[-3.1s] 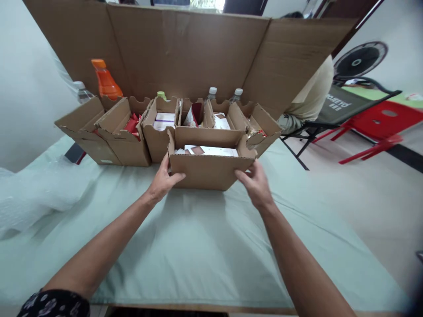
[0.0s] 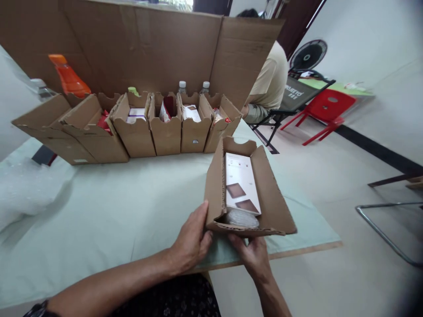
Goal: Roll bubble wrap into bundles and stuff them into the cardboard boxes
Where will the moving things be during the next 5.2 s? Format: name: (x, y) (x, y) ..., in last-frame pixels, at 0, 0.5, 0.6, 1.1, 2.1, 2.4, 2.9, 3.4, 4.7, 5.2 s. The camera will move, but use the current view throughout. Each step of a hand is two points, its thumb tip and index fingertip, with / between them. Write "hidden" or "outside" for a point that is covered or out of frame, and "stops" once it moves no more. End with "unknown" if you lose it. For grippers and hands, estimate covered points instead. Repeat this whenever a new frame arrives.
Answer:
cardboard box with white carton and bubble wrap: (245, 192) (272, 162) (269, 156) (252, 126) (243, 120) stops
cardboard box with red snack packet: (223, 122) (223, 122) (223, 122) (223, 122) (223, 143) (284, 197) (218, 161) (178, 144) stops
long bubble wrap strip: hidden hidden hidden hidden hidden hidden hidden hidden outside (144, 218)
right hand: (226, 230)/(229, 220) (264, 188)/(269, 179) (264, 177)/(268, 169) (249, 145)/(252, 138) (239, 152)/(236, 151) (320, 226)/(336, 204) (234, 186)/(238, 174) (192, 173)/(198, 164) (198, 182)/(201, 178) (156, 210)/(158, 209)

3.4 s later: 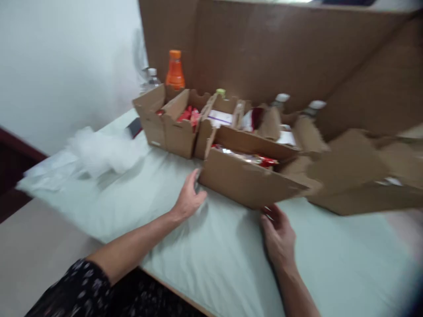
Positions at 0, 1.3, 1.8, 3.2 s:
long bubble wrap strip: hidden (122, 133) (202, 241) (221, 228)
left hand: (203, 192)/(199, 169) (103, 134)/(97, 134) (205, 288)/(207, 270) (155, 192)/(155, 201)
right hand: (259, 211)/(266, 200) (266, 226)/(267, 220) (222, 246)/(218, 239) (275, 260)/(277, 267)

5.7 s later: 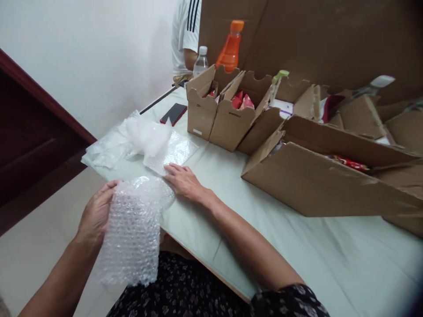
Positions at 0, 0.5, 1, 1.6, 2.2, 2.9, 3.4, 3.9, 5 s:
long bubble wrap strip: (135, 225) (170, 146) (188, 157) stops
square bubble wrap sheet: (171, 154) (241, 208) (272, 268) (260, 262) (258, 265) (260, 265) (266, 259) (270, 247) (266, 238)
left hand: (124, 190)/(121, 184) (135, 146)/(127, 128) (170, 162)/(161, 135) (226, 233)/(234, 220) (249, 247)/(264, 238) outside/(264, 285) (229, 269)/(258, 266) (246, 234)/(244, 239) (242, 216)/(236, 210)
right hand: (170, 183)/(163, 182) (290, 249)/(278, 245) outside (309, 282)/(295, 265) (304, 286)/(291, 266) outside outside (326, 291)/(330, 274) (314, 261)/(321, 257)

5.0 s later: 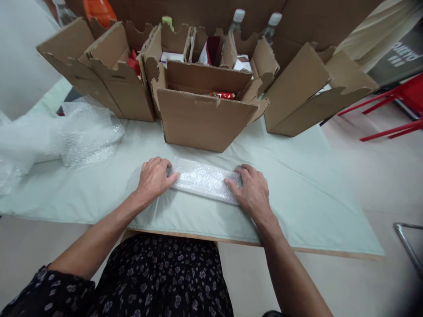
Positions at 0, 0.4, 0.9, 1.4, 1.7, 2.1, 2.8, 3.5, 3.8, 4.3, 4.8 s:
square bubble wrap sheet: (204, 180) (206, 185) (209, 187) (205, 188) (193, 191) (191, 189) (195, 191) (197, 185) stops
left hand: (174, 172)/(170, 170) (174, 174)/(171, 177) (179, 171)/(181, 149) (180, 168)/(181, 167) (180, 158)/(185, 153) (186, 198)/(193, 197) (176, 215)/(185, 214) (179, 197)/(184, 190) (180, 196)/(185, 190) (182, 209)/(185, 201) (184, 188)/(185, 179)
right hand: (228, 178)/(234, 173) (234, 184)/(240, 182) (236, 188)/(237, 176) (239, 186)/(236, 182) (221, 205)/(220, 187) (207, 218)/(199, 211) (221, 224)/(214, 200) (204, 200)/(201, 189) (205, 208)/(205, 195) (202, 207)/(194, 199) (199, 203)/(195, 192)

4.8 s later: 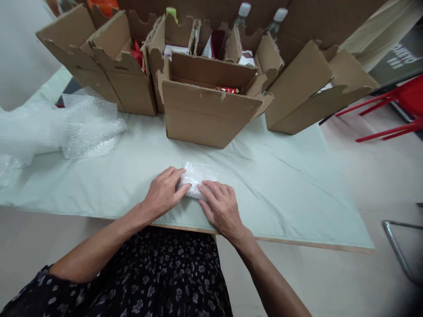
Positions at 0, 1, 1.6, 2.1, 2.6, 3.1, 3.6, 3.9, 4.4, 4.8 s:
cardboard box with red snack packet: (210, 103) (210, 103) (210, 103) (216, 95) (212, 93) (212, 89) (218, 86) (214, 105) (173, 124) (179, 143)
square bubble wrap sheet: (197, 180) (203, 210) (209, 201) (335, 129) (248, 95) (228, 118) hidden hidden hidden hidden
left hand: (187, 183)/(187, 173) (204, 210)/(207, 203) (198, 203)/(203, 194) (177, 111)/(189, 111) (176, 118)/(189, 116) (177, 113)/(188, 112) (172, 106)/(164, 64) (187, 109)/(177, 93) (115, 121)/(123, 119) (131, 150)/(142, 144)
right hand: (201, 197)/(198, 187) (199, 211)/(197, 184) (217, 200)/(214, 189) (342, 126)/(354, 114) (257, 91)/(243, 86) (235, 119)/(229, 123) (287, 79)/(275, 75) (248, 128)/(247, 118) (221, 143)/(217, 124) (231, 171)/(223, 150)

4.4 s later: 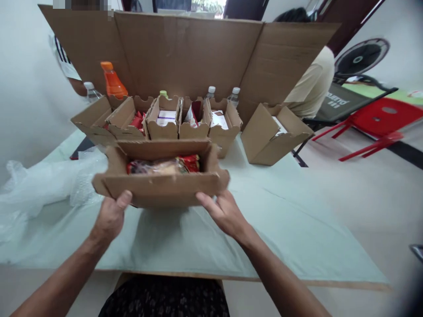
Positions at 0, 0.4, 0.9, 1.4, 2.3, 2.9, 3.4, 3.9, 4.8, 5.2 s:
cardboard box with red snack packet: (163, 174) (168, 188) (241, 199) (266, 204) (274, 169) (258, 148) (250, 139) (249, 136) (249, 131) (249, 131)
cardboard box with white carton: (223, 126) (223, 126) (223, 126) (223, 126) (223, 126) (223, 126) (223, 126) (223, 126) (228, 149) (283, 226)
left hand: (119, 176)/(125, 170) (130, 199)/(139, 190) (205, 210)/(203, 178) (225, 187)/(224, 174) (235, 200)/(234, 180) (233, 197)/(235, 181) (233, 197)/(235, 180) (233, 197)/(236, 181) (200, 164)/(195, 156) (205, 188)/(212, 179)
right hand: (198, 188)/(197, 170) (206, 211)/(203, 191) (252, 238)/(256, 224) (261, 250)/(294, 230) (254, 195)/(303, 185) (244, 174)/(273, 164) (237, 174)/(247, 159) (240, 171)/(248, 154) (239, 163)/(235, 163) (346, 313)/(367, 274)

